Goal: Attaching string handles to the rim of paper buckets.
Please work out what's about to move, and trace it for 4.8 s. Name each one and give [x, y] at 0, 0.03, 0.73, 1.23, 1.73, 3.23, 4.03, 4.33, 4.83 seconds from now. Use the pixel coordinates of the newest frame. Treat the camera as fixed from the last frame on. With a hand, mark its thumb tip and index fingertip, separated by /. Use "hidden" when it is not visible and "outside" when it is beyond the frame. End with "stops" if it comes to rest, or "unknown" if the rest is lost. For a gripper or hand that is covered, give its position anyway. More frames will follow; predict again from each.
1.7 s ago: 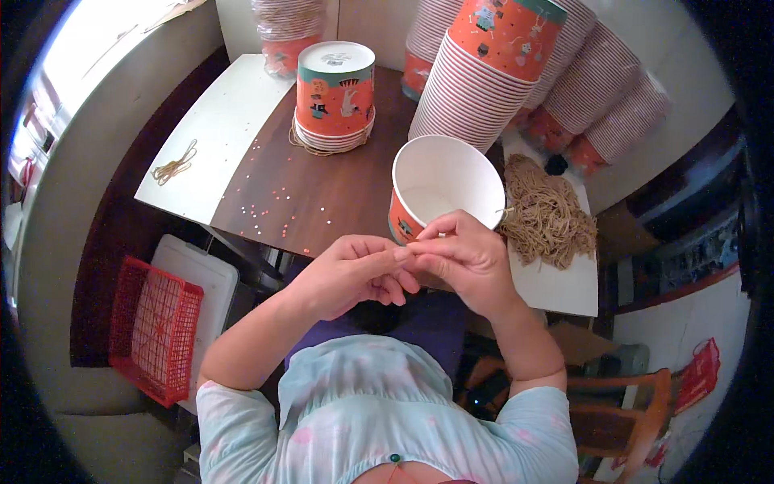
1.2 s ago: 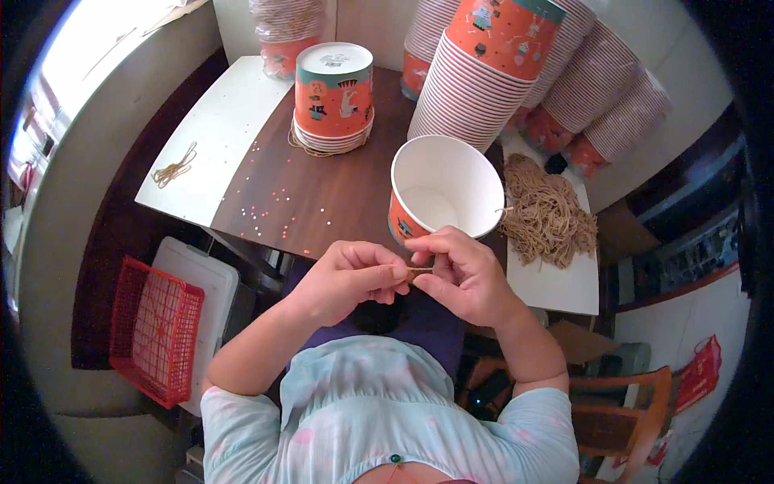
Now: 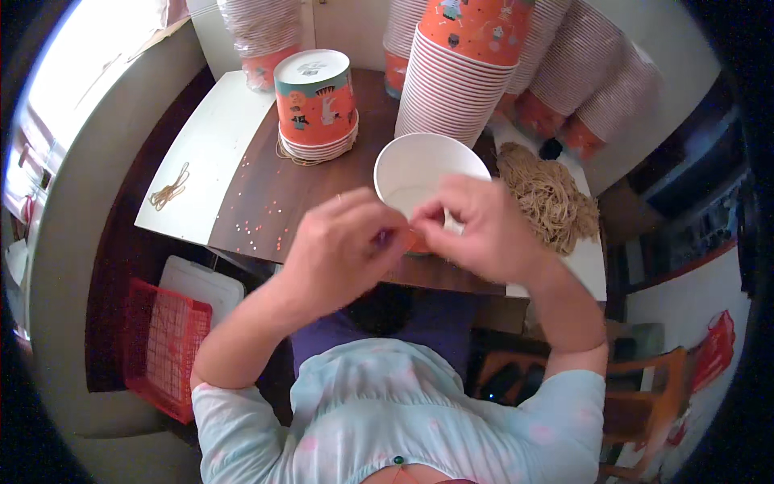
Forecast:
orange printed paper bucket: [428, 191] [428, 191] [426, 195] [427, 195] [432, 201] [436, 217] [392, 214] [370, 211] [355, 204]
tan twine string: [414, 225] [451, 247] [453, 238] [454, 234] [453, 222] [393, 242] [384, 276] [364, 272] [362, 266]
left hand: [395, 235]/[397, 224] [393, 222]/[396, 209] [368, 167]/[373, 163] [368, 167]/[373, 163] [371, 184]/[370, 188] [389, 265]/[396, 259] [384, 289]/[380, 284] [368, 283]/[362, 278] [363, 278]/[359, 273]
right hand: [423, 227]/[423, 218] [423, 210]/[423, 201] [394, 168]/[396, 173] [390, 165]/[392, 170] [385, 180]/[390, 187] [410, 266]/[412, 259] [407, 291]/[410, 284] [384, 285]/[374, 278] [387, 266]/[374, 265]

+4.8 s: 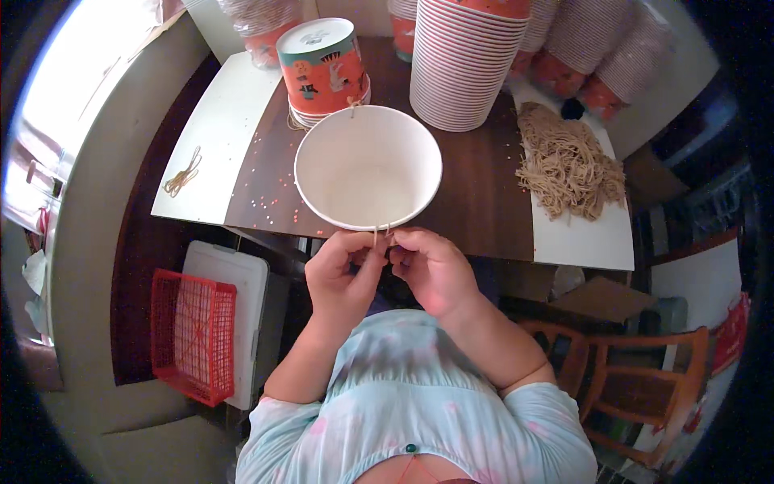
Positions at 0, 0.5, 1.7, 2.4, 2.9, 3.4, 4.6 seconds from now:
orange printed paper bucket: [368, 169] [364, 171] [364, 164] [366, 166] [376, 153] [404, 154] [320, 62]
orange printed paper bucket: [479, 6] [479, 6] [479, 6] [479, 6] [479, 6] [479, 6] outside
tan twine string: [380, 234] [381, 227] [369, 222] [368, 223] [353, 175] [395, 169] hidden
left hand: [381, 246]/[377, 241] [382, 245]/[379, 234] [367, 234]/[367, 229] [371, 248]/[368, 244] [333, 252]/[337, 258] [358, 265]/[361, 265] [336, 91]/[278, 62]
right hand: [406, 232]/[392, 233] [404, 230]/[390, 231] [401, 218]/[415, 214] [377, 248]/[377, 232] [391, 226]/[394, 222] [439, 115]/[447, 90] outside

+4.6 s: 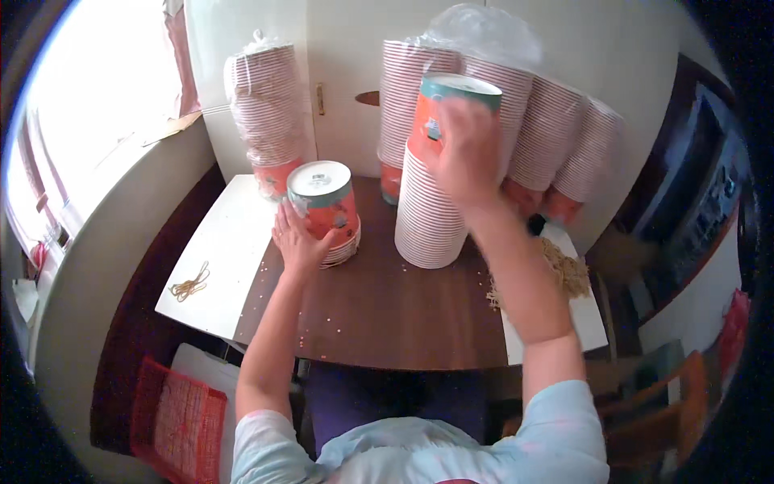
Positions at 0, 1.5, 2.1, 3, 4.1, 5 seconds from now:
orange printed paper bucket: [452, 121] [392, 307] [398, 312] [398, 312] [398, 312] [408, 317]
tan twine string: hidden [521, 262] [520, 233] [458, 237] [431, 395] [364, 296]
left hand: [336, 232]/[288, 200] [398, 359]/[393, 354] [388, 345]/[392, 328] [411, 269]/[443, 285] [426, 403]/[422, 401] [350, 297]/[358, 298]
right hand: [420, 134]/[437, 110] [520, 266]/[518, 257] [525, 225]/[526, 224] [462, 224]/[458, 237] [441, 398]/[439, 388] [370, 297]/[372, 299]

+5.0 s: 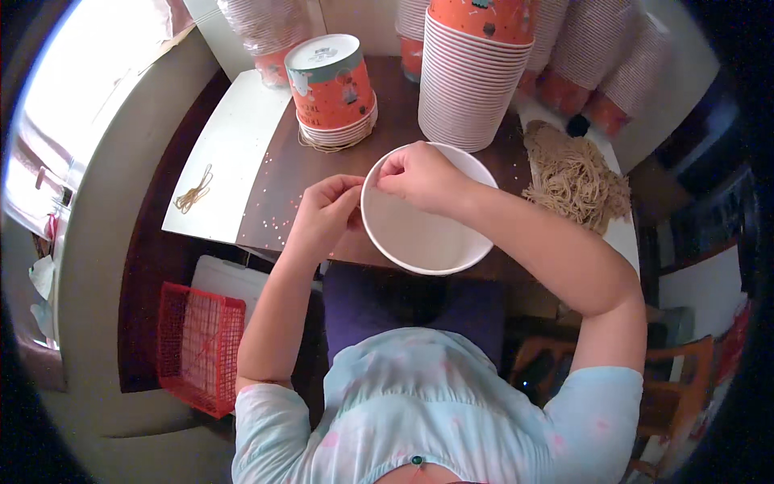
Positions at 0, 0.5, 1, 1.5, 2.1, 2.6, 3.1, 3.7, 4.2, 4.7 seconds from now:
orange printed paper bucket: [429, 211] [432, 212] [435, 215] [451, 191] [454, 192] [448, 187] [444, 186] [377, 174] [386, 170] [382, 168]
tan twine string: [376, 183] [377, 187] [373, 195] [398, 209] [410, 251] [413, 251] [416, 246] [394, 261] [389, 244] [386, 241]
left hand: [359, 184]/[369, 185] [358, 190]/[366, 187] [362, 197]/[371, 192] [362, 209]/[371, 215] [397, 265]/[401, 267] [411, 282]/[407, 271] [404, 262]/[412, 241] [393, 246]/[398, 248] [384, 245]/[386, 246] [383, 242]/[387, 239]
right hand: [382, 184]/[386, 187] [387, 188]/[389, 191] [377, 189]/[383, 198] [415, 204]/[414, 182] [408, 290]/[406, 277] [416, 271]/[419, 264] [418, 270]/[422, 264] [407, 247]/[398, 238] [401, 237]/[388, 235] [401, 232]/[388, 229]

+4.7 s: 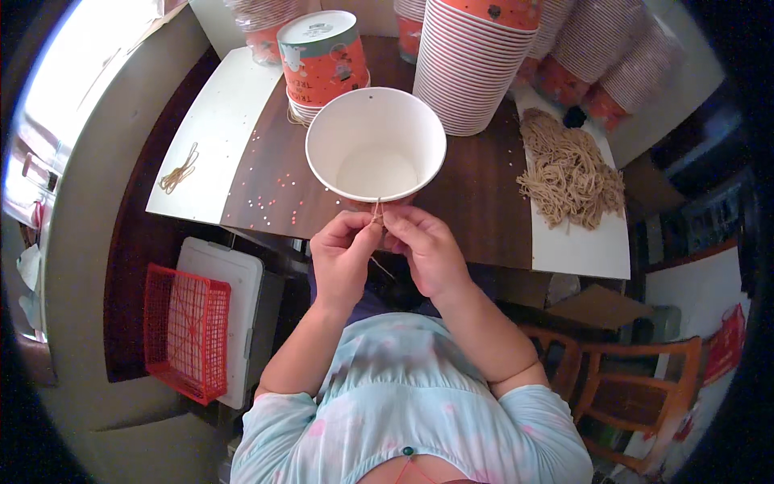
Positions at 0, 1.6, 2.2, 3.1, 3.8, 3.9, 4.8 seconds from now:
orange printed paper bucket: [375, 146] [371, 151] [367, 153] [360, 144] [424, 177] [436, 175] [428, 167]
tan twine string: [377, 221] [383, 219] [379, 214] [388, 242] [377, 248] [376, 244] [468, 214]
left hand: [374, 222]/[379, 220] [373, 228]/[374, 221] [368, 222]/[364, 217] [382, 285]/[389, 285] [267, 286]/[267, 298] [256, 273]/[260, 288] [389, 180]/[405, 200]
right hand: [394, 212]/[379, 210] [402, 213]/[392, 216] [410, 207]/[418, 201] [388, 212]/[385, 205] [490, 212]/[493, 203] [503, 215]/[504, 199] [435, 160]/[433, 160]

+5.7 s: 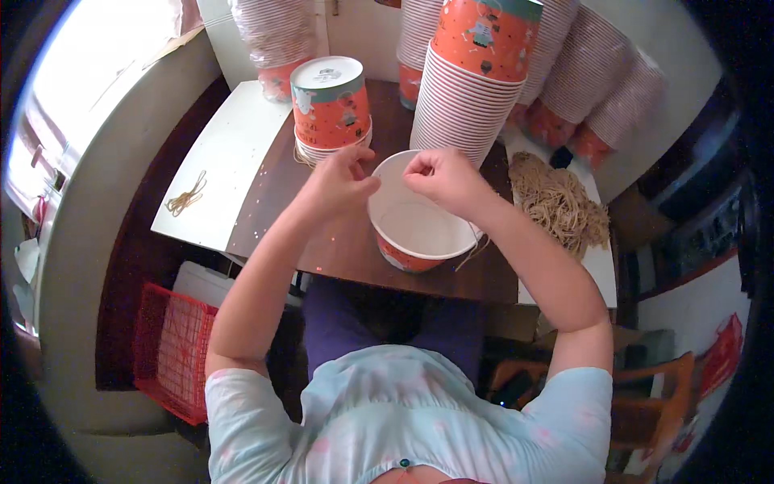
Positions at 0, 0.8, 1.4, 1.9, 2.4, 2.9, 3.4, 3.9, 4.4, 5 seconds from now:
orange printed paper bucket: [424, 211] [439, 221] [441, 221] [432, 206] [434, 214] [431, 219] [417, 217] [363, 200] [347, 196] [341, 202]
tan twine string: [473, 244] [392, 202] [382, 208] [407, 237] [394, 241] [380, 236] [383, 265] [359, 253] stops
left hand: [374, 180]/[370, 160] [372, 199]/[379, 199] [375, 213]/[380, 215] [363, 251]/[370, 256] [394, 249]/[398, 238] [382, 254]/[381, 251] [361, 273]/[367, 269] [363, 262]/[358, 258] stops
right hand: [407, 180]/[409, 181] [399, 200]/[401, 203] [388, 206]/[393, 211] [440, 273]/[438, 230] [396, 236]/[392, 226] [400, 254]/[402, 248] [392, 287]/[397, 284] [373, 265]/[369, 262] [378, 249]/[367, 252] [375, 252]/[367, 251]

